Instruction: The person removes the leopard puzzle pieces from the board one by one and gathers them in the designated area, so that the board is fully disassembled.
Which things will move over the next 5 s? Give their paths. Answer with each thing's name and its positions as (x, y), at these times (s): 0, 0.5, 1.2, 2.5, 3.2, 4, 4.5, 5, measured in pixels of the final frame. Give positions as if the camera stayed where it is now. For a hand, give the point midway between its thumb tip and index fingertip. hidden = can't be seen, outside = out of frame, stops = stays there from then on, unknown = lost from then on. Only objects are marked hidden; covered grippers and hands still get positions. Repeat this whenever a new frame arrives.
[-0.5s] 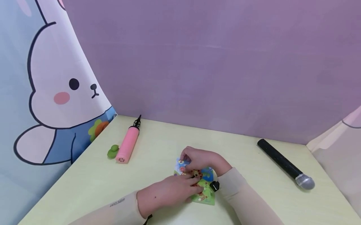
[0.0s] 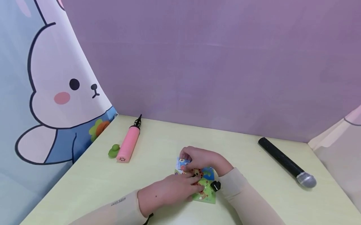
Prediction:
puzzle piece with blue sky and leopard ear: (183, 164) (183, 163) (188, 162) (228, 167) stops
right hand: (180, 165) (182, 164) (184, 159) (224, 164) (214, 153) (192, 163) (190, 167) (190, 168)

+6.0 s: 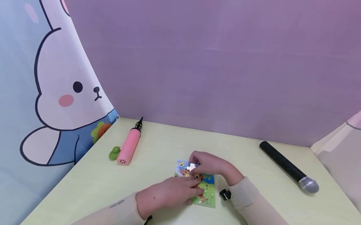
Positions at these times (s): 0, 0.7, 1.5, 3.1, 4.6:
puzzle piece with spotted leopard forehead: (193, 167) (194, 168) (197, 162) (242, 173) (241, 174)
right hand: (189, 170) (190, 167) (193, 159) (236, 171) (204, 170)

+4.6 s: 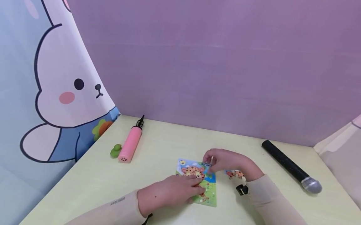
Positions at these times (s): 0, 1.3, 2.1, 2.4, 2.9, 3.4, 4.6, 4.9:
puzzle piece with blue sky and tree branch: (209, 169) (209, 167) (238, 160) (256, 172) (262, 179) stops
right hand: (205, 169) (204, 170) (234, 161) (252, 168) (257, 175) (257, 175) (247, 167) (226, 164)

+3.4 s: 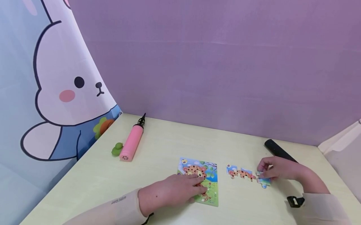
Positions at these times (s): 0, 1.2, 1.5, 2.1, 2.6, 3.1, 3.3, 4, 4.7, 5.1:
green puzzle piece with purple flower: hidden hidden hidden (184, 173) (184, 173) (184, 174) (185, 173) (185, 173) (185, 172) (187, 165)
right hand: (260, 175) (250, 166) (228, 163) (192, 167) (185, 172) (184, 173) (184, 174) (183, 173) (183, 170) (185, 162)

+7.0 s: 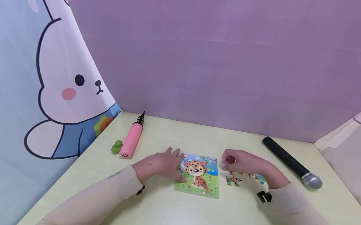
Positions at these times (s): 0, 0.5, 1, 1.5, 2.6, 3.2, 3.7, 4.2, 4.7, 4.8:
puzzle piece with leopard face: (197, 173) (197, 173) (197, 173) (196, 173) (196, 172) (196, 172) (197, 168) (218, 160) (246, 173) (249, 178)
right hand: (222, 167) (205, 154) (197, 166) (194, 171) (196, 171) (197, 169) (199, 163) (220, 155) (248, 167) (250, 171)

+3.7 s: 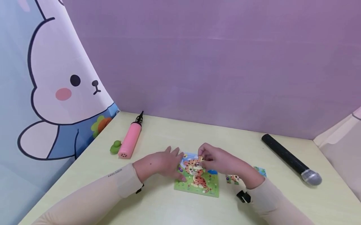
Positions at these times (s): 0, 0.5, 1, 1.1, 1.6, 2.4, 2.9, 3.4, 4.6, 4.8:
puzzle piece with leopard face: (197, 167) (218, 158) (247, 170) (250, 176) (250, 185) (250, 184) (250, 184) (250, 184) hidden hidden
right hand: (199, 161) (220, 153) (248, 164) (251, 169) (250, 179) (247, 169) (229, 159) (209, 165) (205, 172) (205, 173)

